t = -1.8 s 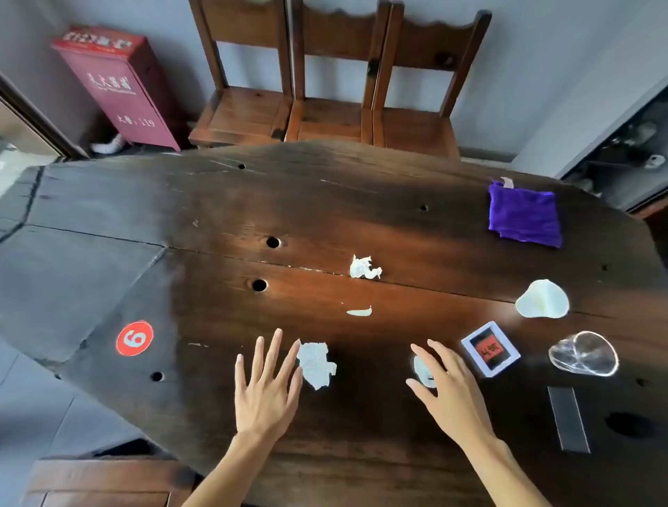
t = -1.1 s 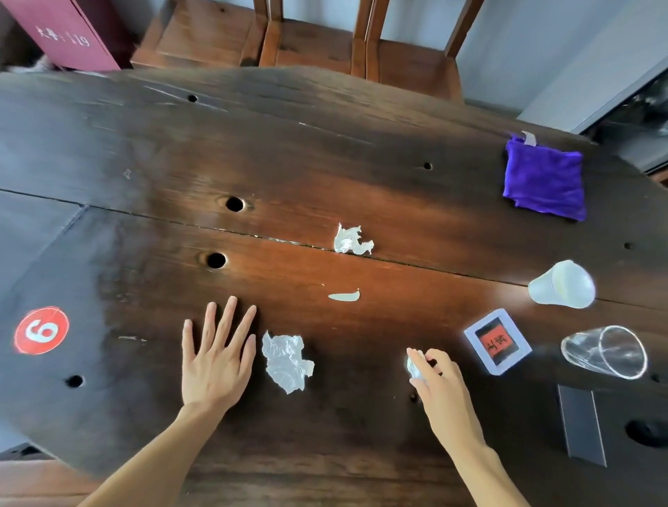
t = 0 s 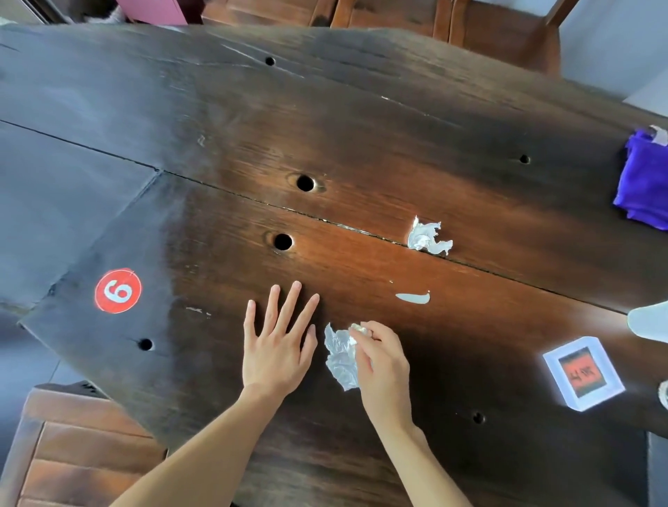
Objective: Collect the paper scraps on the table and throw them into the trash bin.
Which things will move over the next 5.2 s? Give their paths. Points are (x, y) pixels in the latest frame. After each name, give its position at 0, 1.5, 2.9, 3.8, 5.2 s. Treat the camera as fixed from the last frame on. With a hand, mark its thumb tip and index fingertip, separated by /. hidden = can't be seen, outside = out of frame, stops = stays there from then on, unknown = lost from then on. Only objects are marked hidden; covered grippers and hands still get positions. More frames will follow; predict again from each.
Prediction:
crumpled white paper scrap: (428, 238) (420, 232) (571, 258) outside hidden
left hand: (307, 328)/(309, 295) (306, 329)/(308, 296) (343, 277)/(346, 249) outside/(578, 502) unknown
right hand: (354, 352)/(352, 332) (403, 242)/(422, 214) (561, 273)/(566, 241) outside unknown

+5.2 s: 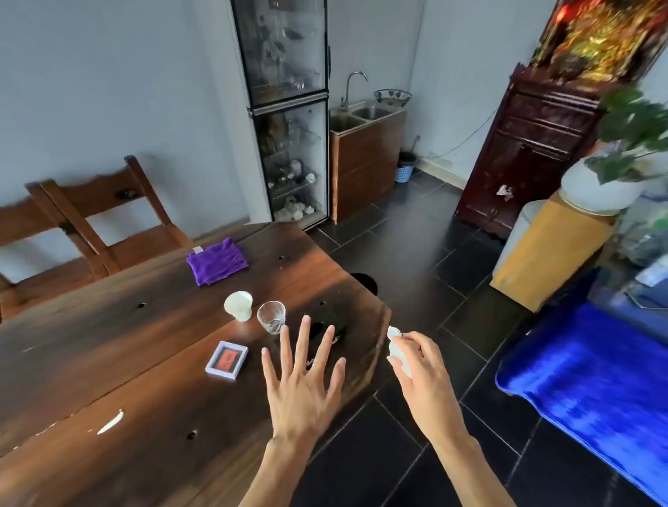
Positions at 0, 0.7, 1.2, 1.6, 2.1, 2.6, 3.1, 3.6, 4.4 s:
crumpled white paper scrap: (398, 349) (470, 295) (469, 241) (450, 218) (423, 200) (397, 223) (381, 256) (369, 278) (356, 295)
left hand: (338, 361)/(326, 328) (430, 297)/(419, 270) (446, 241)/(430, 229) (431, 223)/(416, 213) (414, 206)/(397, 202) (388, 218)/(373, 210) (367, 252)/(357, 248) (355, 280)/(346, 278) (346, 290)/(338, 288)
right hand: (390, 369)/(391, 340) (472, 304)/(473, 281) (474, 239)/(470, 223) (456, 212)/(449, 203) (432, 190)/(422, 184) (403, 214)/(393, 208) (383, 251)/(375, 244) (369, 272)/(363, 269) (358, 288)/(354, 284)

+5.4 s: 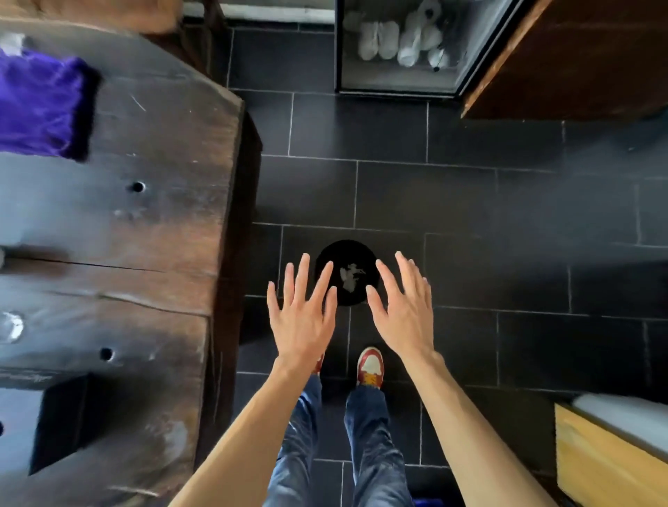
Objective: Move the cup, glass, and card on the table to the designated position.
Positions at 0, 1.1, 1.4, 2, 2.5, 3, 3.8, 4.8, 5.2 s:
left hand: (329, 289)/(324, 263) outside/(378, 365) outside/(349, 419) unknown
right hand: (372, 287)/(382, 262) (617, 504)/(638, 353) outside unknown

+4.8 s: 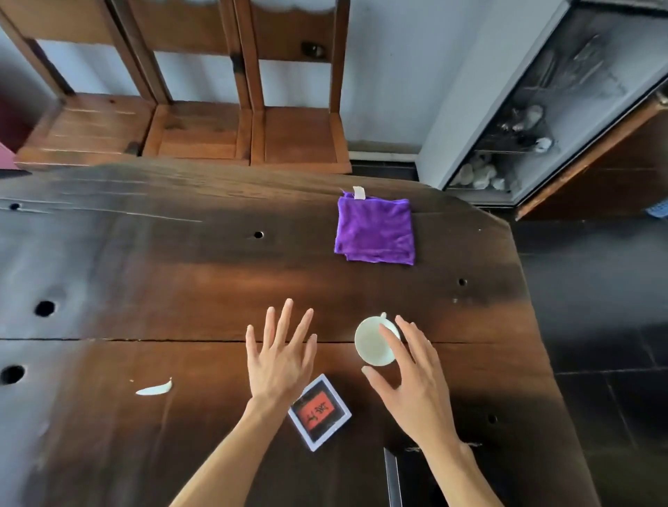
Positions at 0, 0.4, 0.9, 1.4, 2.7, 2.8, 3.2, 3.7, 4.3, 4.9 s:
white cup: (376, 340) (376, 340) (374, 342) (379, 339) (473, 270) stops
left hand: (314, 338)/(307, 306) (313, 324)/(310, 300) stops
right hand: (364, 371)/(383, 329) (354, 360)/(378, 312) (359, 365)/(366, 313) (365, 362)/(375, 311) (451, 273)/(489, 254) (454, 276)/(493, 255) (458, 285)/(490, 255) (460, 286)/(488, 256) (460, 289)/(493, 255) (434, 395)/(456, 342)

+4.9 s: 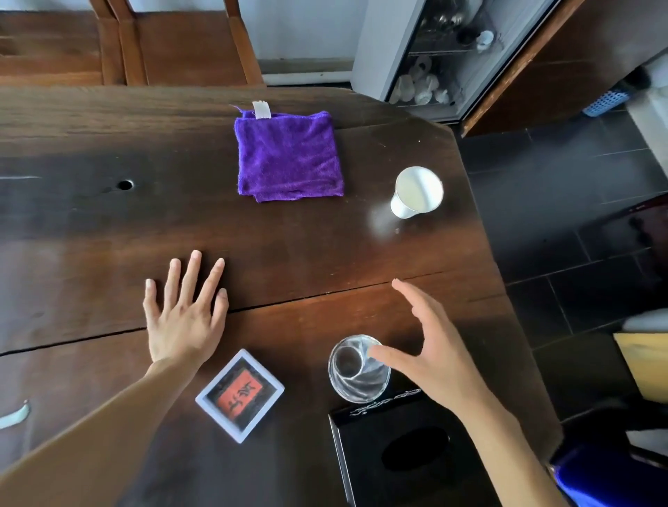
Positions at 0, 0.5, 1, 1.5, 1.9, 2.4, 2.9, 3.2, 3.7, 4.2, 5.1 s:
clear drinking glass: (359, 368) (357, 364) (410, 350) (475, 358) stops
white-framed red card: (240, 395) (240, 395) (240, 395) (240, 395) (240, 395) (240, 395) (240, 395) (240, 395) (240, 395) (241, 395) (259, 373)
right hand: (370, 355)/(395, 281) (335, 402)/(366, 332) (388, 385)/(424, 322) (452, 385)/(491, 333) (460, 391)/(489, 331) (458, 378)/(490, 333) (458, 384)/(489, 336) (460, 380)/(504, 319) (293, 419)/(317, 322) (233, 441)/(230, 344) (235, 415)/(259, 327)

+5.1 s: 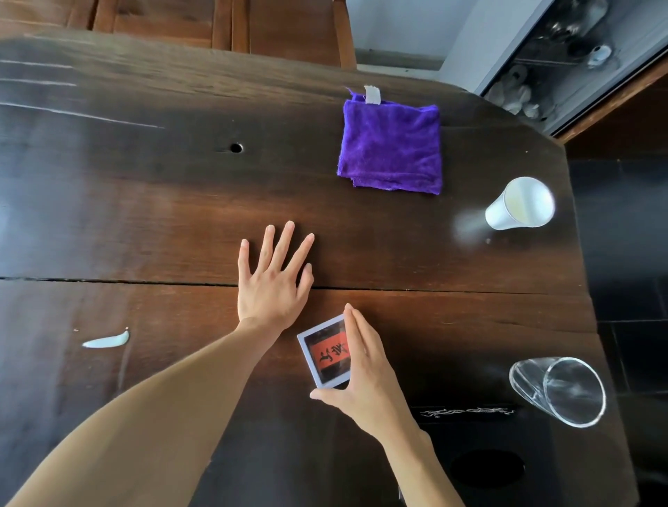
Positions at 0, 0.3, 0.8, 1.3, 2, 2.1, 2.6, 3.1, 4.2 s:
white-framed red card: (331, 352) (357, 325) (359, 325) (422, 280) (433, 288) (434, 289) (446, 285) stops
right hand: (306, 387)/(345, 308) (337, 354)/(373, 288) (355, 351)/(362, 290) (414, 306)/(434, 253) (419, 316)/(435, 257) (421, 313)/(436, 258) (437, 312)/(450, 255) (437, 315)/(458, 252) (433, 316)/(459, 251)

